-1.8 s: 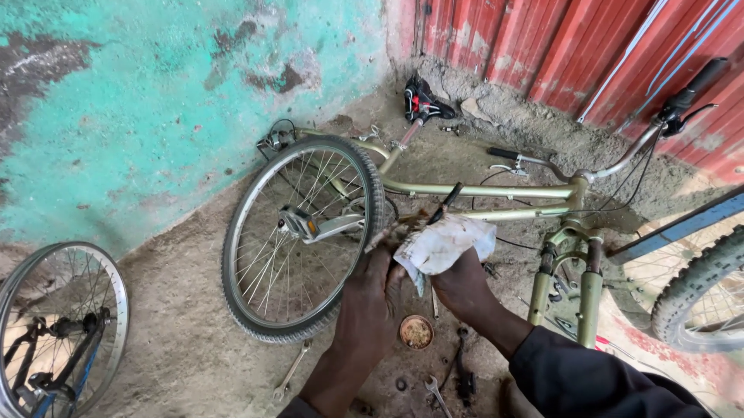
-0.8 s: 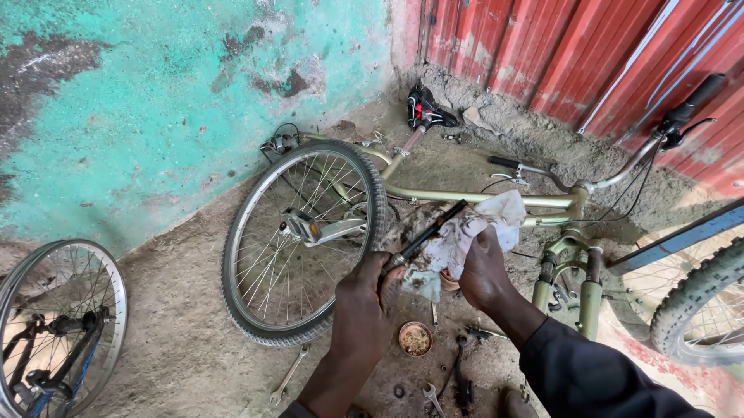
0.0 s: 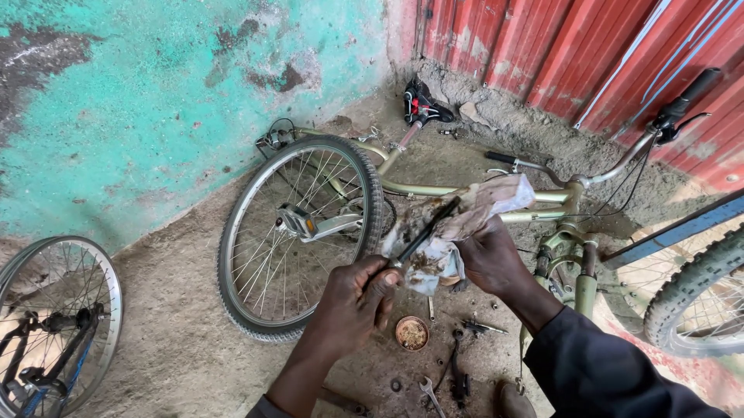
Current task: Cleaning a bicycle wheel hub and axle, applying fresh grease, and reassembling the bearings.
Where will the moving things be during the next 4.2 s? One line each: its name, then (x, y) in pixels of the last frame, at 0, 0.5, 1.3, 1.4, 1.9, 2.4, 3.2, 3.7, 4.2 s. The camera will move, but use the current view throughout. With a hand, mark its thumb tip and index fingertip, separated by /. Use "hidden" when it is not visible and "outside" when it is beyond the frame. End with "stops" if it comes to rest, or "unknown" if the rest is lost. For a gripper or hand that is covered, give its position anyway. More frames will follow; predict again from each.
black metal axle rod: (422, 235) (432, 236) (397, 219) (406, 225) (413, 244) (412, 244) (428, 255) (433, 238) (428, 240)
stained white rag: (457, 226) (448, 222) (452, 222) (455, 224) (448, 229) (449, 229) (431, 229) (431, 220) (438, 246)
left hand: (396, 285)/(404, 286) (402, 277)/(412, 299) (381, 270)/(382, 279) (388, 275)/(387, 280) (386, 284)/(378, 287) (385, 284)/(379, 282) (417, 290)/(419, 304) (421, 284)/(428, 306) (421, 281)/(422, 309)
right hand: (444, 229)/(438, 237) (459, 228)/(465, 237) (474, 221)/(460, 201) (469, 219)/(462, 200) (446, 227)/(443, 197) (453, 212)/(437, 205) (452, 208)/(427, 223) (455, 217)/(427, 231) (459, 218)/(435, 233)

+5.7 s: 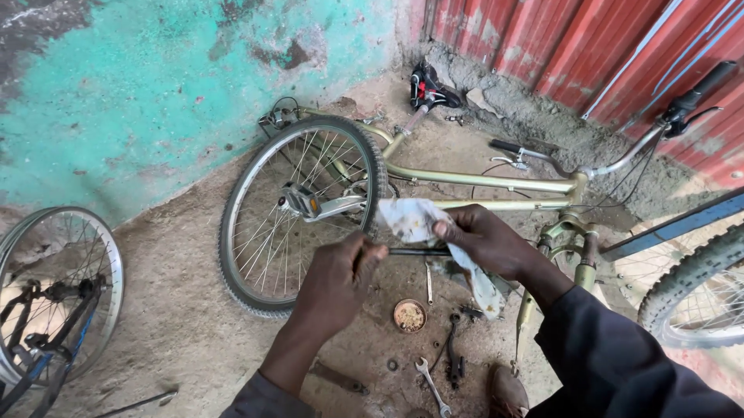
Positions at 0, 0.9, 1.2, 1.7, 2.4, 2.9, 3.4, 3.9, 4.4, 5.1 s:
black metal axle rod: (409, 252) (367, 233) (366, 242) (348, 227) (334, 229) (365, 232) (374, 234) (380, 241) (336, 234) (319, 221)
stained white rag: (439, 238) (430, 226) (413, 232) (396, 241) (409, 256) (398, 261) (398, 262) (413, 262) (412, 244) (361, 247)
left hand: (379, 252)/(379, 262) (372, 236)/(382, 251) (399, 244)/(381, 240) (359, 232)/(353, 221) (373, 232)/(350, 236) (374, 234)/(373, 239) (379, 235)/(388, 235) (404, 249)/(401, 262) (351, 225)/(357, 230) (335, 209)/(349, 226)
right hand: (438, 232)/(439, 252) (457, 197)/(430, 196) (416, 220)/(420, 221) (413, 226)/(426, 242) (411, 227)/(412, 233) (436, 211)/(438, 199) (409, 225)/(396, 238) (420, 200)/(413, 215) (481, 167)/(465, 181) (386, 274)/(381, 237)

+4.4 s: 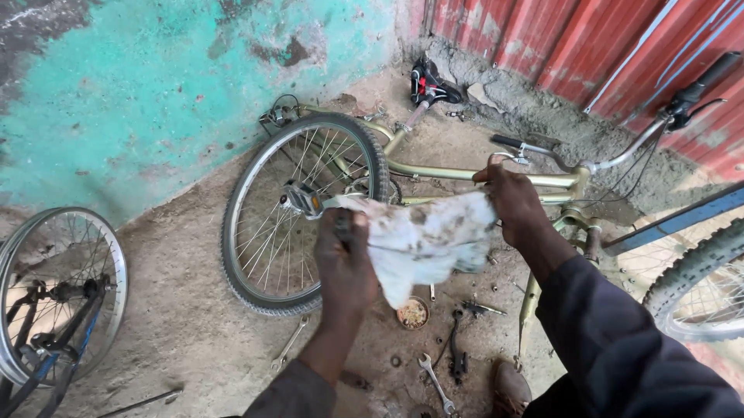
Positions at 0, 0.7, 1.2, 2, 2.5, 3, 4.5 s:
black metal axle rod: (343, 230) (325, 217) (345, 224) hidden hidden hidden (375, 242)
stained white rag: (418, 240) (367, 243) (440, 253) (399, 278) (413, 267) (406, 272) (417, 241)
left hand: (357, 221)/(364, 226) (342, 204)/(356, 222) (344, 232)/(346, 237) (377, 258)/(395, 266) (379, 262)/(389, 247) (368, 260)/(379, 247) (369, 227)/(394, 224)
right hand: (489, 164)/(472, 179) (392, 270)/(387, 234) (441, 209)/(438, 224) (400, 245)/(395, 235) (413, 223)/(408, 231) (405, 225)/(404, 238) (430, 203)/(421, 217)

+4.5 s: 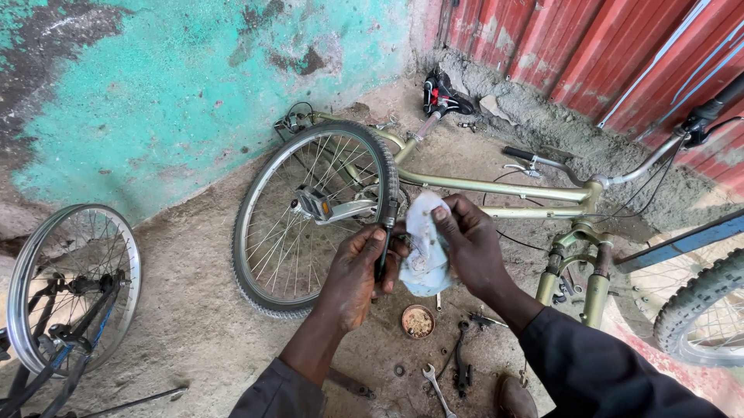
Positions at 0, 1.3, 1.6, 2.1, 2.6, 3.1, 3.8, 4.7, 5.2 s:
black metal axle rod: (384, 246) (393, 241) (383, 242) (400, 229) (407, 234) (415, 242) (400, 228) (398, 239) (405, 197)
stained white rag: (425, 246) (420, 261) (421, 255) (447, 241) (431, 236) (440, 257) (435, 244) (448, 258) (438, 256)
left hand: (377, 231)/(402, 229) (402, 244)/(400, 239) (396, 235)/(403, 247) (391, 226)/(407, 240) (394, 225)/(413, 243) (416, 230)/(422, 248) (398, 239)/(396, 242) (402, 237)/(398, 233) (414, 241)/(385, 221)
right hand: (439, 209)/(430, 223) (406, 217)/(420, 230) (408, 227)/(420, 225) (449, 202)/(452, 215) (426, 227)/(440, 216) (435, 228)/(423, 220) (441, 204)/(437, 216) (436, 226)/(433, 199) (435, 214)/(430, 200)

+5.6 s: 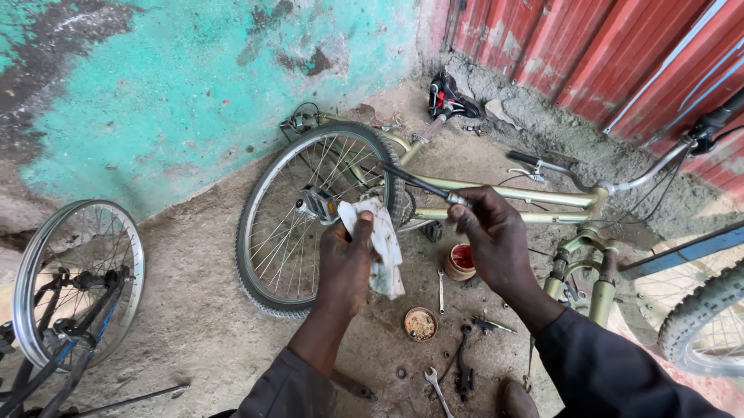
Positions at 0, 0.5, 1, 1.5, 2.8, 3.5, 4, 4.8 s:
black metal axle rod: (424, 186) (396, 209) (414, 249) (409, 245) (409, 245) (405, 246) (436, 224) (441, 204)
stained white rag: (375, 244) (385, 238) (386, 250) (383, 249) (368, 232) (347, 257) hidden hidden
left hand: (364, 216)/(375, 227) (375, 214)/(366, 194) (371, 207)/(374, 229) (376, 204)/(378, 228) (362, 198)/(362, 218) (326, 225)/(334, 232) outside (333, 236)/(301, 242)
right hand: (454, 211)/(450, 201) (420, 244)/(424, 235) (413, 251)/(420, 246) (423, 245)/(417, 266) (435, 244)/(422, 273) (429, 248)/(427, 249) (474, 218)/(464, 236) (487, 199)/(469, 209)

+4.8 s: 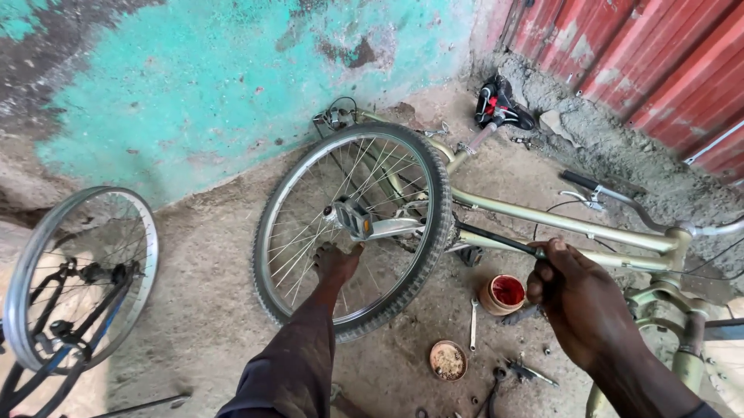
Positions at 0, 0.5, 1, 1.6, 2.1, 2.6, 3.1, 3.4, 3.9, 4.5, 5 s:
black metal axle rod: (502, 239) (502, 237) (521, 240) (611, 200) (609, 206) (541, 280) (578, 253) (585, 242) (569, 223) (552, 355) (507, 371)
spoked bicycle wheel with grey tire: (352, 230) (345, 238) (319, 263) (316, 214) (264, 191) (258, 214) (321, 191) (334, 189) (342, 191) (339, 194) (348, 196)
left hand: (363, 247)/(328, 248) (352, 244)/(331, 256) (338, 247)/(314, 276) (328, 213)/(306, 233) (258, 300)/(261, 269) (245, 321)/(273, 339) (292, 286)/(330, 306) (314, 294)/(389, 284) (336, 283)/(382, 274) (308, 291)/(364, 297) (329, 306)/(383, 309)
right hand: (564, 242)/(538, 250) (566, 239)/(539, 246) (585, 243)/(562, 249) (672, 219)/(650, 219) (699, 223)/(676, 215) (645, 272)/(624, 260) (687, 276)/(681, 243) (694, 260)/(683, 216) (638, 232)/(643, 210) (541, 245)/(516, 207) (462, 291)/(465, 196)

